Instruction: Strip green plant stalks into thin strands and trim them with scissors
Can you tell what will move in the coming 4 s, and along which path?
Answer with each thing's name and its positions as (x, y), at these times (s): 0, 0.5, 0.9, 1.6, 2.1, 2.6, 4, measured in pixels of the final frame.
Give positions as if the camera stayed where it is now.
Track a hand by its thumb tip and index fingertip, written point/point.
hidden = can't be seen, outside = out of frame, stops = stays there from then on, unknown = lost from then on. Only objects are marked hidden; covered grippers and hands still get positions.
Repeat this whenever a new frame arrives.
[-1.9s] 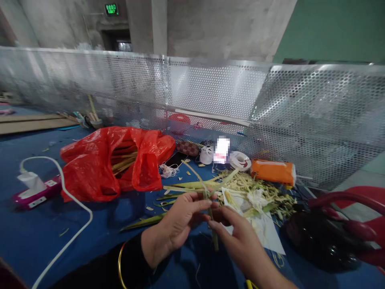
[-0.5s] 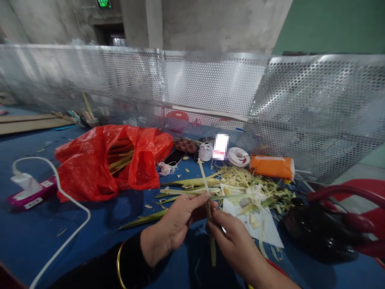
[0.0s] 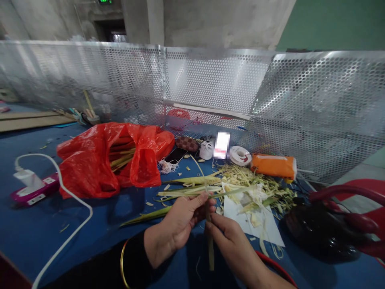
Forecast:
thin green leaf strands woven together: (208, 207) (209, 211) (203, 212) (214, 203) (213, 203) (219, 218) (223, 218)
left hand: (208, 194)/(211, 196) (211, 195)/(213, 197) (212, 194)/(210, 198) (215, 199)/(212, 202) (211, 196)/(213, 204) (223, 217)/(224, 226) (225, 214)/(226, 228)
right hand: (208, 222)/(213, 236) (203, 223)/(210, 240) (206, 218)/(211, 231) (225, 207)/(222, 215) (253, 182)/(228, 193) (221, 203)/(225, 215) (232, 200)/(232, 206)

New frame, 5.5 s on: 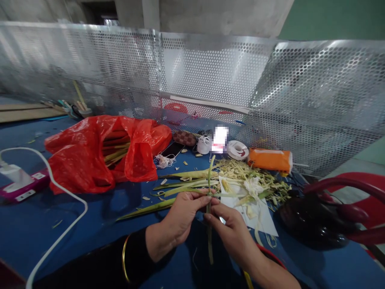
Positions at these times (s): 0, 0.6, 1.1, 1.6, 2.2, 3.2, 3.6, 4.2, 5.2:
thin green leaf strands woven together: (209, 204) (201, 197) (200, 201) (202, 202) (211, 200) (196, 199) (208, 208) (218, 202) (211, 206)
left hand: (216, 198)/(217, 194) (207, 189)/(210, 187) (208, 192)/(207, 194) (208, 188)/(211, 197) (216, 199)/(215, 208) (204, 190)/(206, 192) (217, 200)/(216, 203) (220, 205)/(220, 205) (217, 202)/(217, 201)
right hand: (207, 213)/(216, 227) (206, 206)/(203, 222) (221, 192)/(222, 203) (248, 183)/(250, 176) (216, 198)/(214, 202) (210, 228)/(199, 223) (212, 220)/(204, 223) (218, 192)/(225, 205) (217, 210)/(211, 216)

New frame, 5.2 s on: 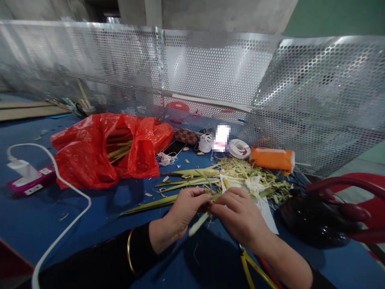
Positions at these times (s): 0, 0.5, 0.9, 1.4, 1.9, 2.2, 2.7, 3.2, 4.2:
thin green leaf strands woven together: (212, 202) (217, 198) (214, 199) (216, 200) (216, 196) (216, 196) (214, 200) (226, 221) (221, 206)
left hand: (217, 199)/(218, 198) (220, 208)/(221, 213) (220, 207)/(221, 211) (220, 203)/(217, 199) (219, 201)/(213, 196) (220, 202)/(213, 197) (217, 212)/(218, 211) (221, 236)/(230, 238) (229, 216)/(222, 215)
right hand: (218, 207)/(212, 212) (217, 197)/(217, 200) (216, 198)/(218, 200) (241, 179)/(240, 177) (230, 192)/(232, 202) (227, 193)/(229, 202) (217, 199)/(214, 197) (228, 190)/(230, 199) (220, 191)/(227, 205)

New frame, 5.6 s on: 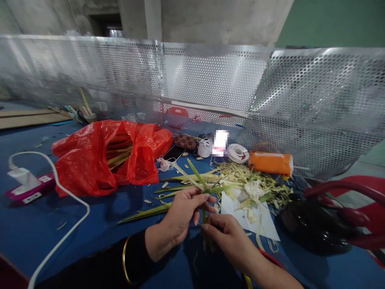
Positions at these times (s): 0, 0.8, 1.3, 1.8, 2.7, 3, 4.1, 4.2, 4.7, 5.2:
thin green leaf strands woven together: (205, 201) (211, 197) (215, 199) (214, 201) (216, 211) (218, 215) (218, 219) (218, 218) (218, 217) (215, 215)
left hand: (211, 195)/(211, 198) (207, 190)/(202, 206) (214, 198)/(213, 186) (217, 202)/(216, 201) (222, 216)/(217, 233) (223, 217)/(217, 226) (224, 232)/(219, 241) (225, 216)/(222, 230) (225, 218)/(221, 231) (220, 211)/(217, 219)
right hand: (203, 219)/(210, 234) (228, 197)/(230, 200) (229, 196)/(229, 200) (226, 197)/(228, 204) (215, 204)/(220, 216) (218, 202)/(224, 216) (217, 204)/(215, 208) (225, 194)/(223, 195) (218, 202)/(225, 213) (220, 215)/(223, 221)

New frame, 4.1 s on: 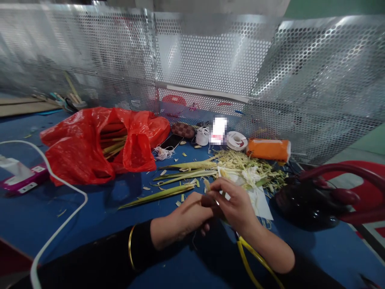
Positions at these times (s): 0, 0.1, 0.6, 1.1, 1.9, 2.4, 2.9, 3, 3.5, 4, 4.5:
thin green leaf strands woven together: (215, 202) (215, 202) (215, 201) (212, 199) (214, 202) (212, 196) (213, 195) (213, 196) (215, 202) (215, 199) (209, 210)
left hand: (220, 214)/(216, 222) (222, 200)/(219, 212) (222, 201)/(218, 213) (217, 196)/(214, 203) (222, 201)/(212, 206) (215, 187)/(212, 200) (216, 193)/(209, 195) (215, 193)/(210, 196) (221, 202)/(218, 203) (220, 198)/(216, 203) (217, 216)/(215, 221)
right hand: (214, 189)/(212, 193) (223, 179)/(220, 180) (215, 187)/(222, 197) (217, 199)/(219, 204) (220, 201)/(228, 208) (220, 193)/(219, 194) (218, 215)/(208, 209) (217, 217)/(207, 211) (219, 187)/(218, 193) (216, 188)/(221, 197) (210, 203)/(204, 208)

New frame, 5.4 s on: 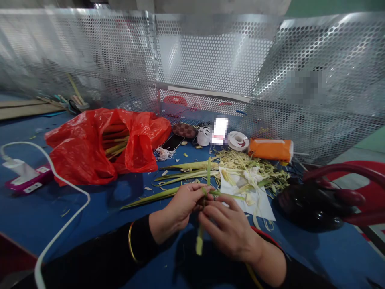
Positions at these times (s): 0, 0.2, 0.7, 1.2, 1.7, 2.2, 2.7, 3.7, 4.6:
thin green leaf strands woven together: (208, 198) (214, 192) (213, 190) (212, 190) (219, 197) (212, 189) (215, 191) (214, 194) (224, 210)
left hand: (214, 188)/(213, 192) (220, 191)/(218, 197) (216, 190)/(214, 196) (216, 194)/(215, 194) (220, 204)/(221, 206) (217, 189)/(215, 194) (218, 193)/(217, 199) (213, 198)/(212, 196) (220, 218)/(226, 222)
right hand: (209, 217)/(200, 217) (221, 188)/(222, 195) (217, 183)/(221, 188) (224, 193)/(215, 198) (221, 190)/(220, 193) (229, 188)/(227, 178) (226, 181)/(223, 185) (219, 192)/(221, 197) (228, 181)/(228, 189)

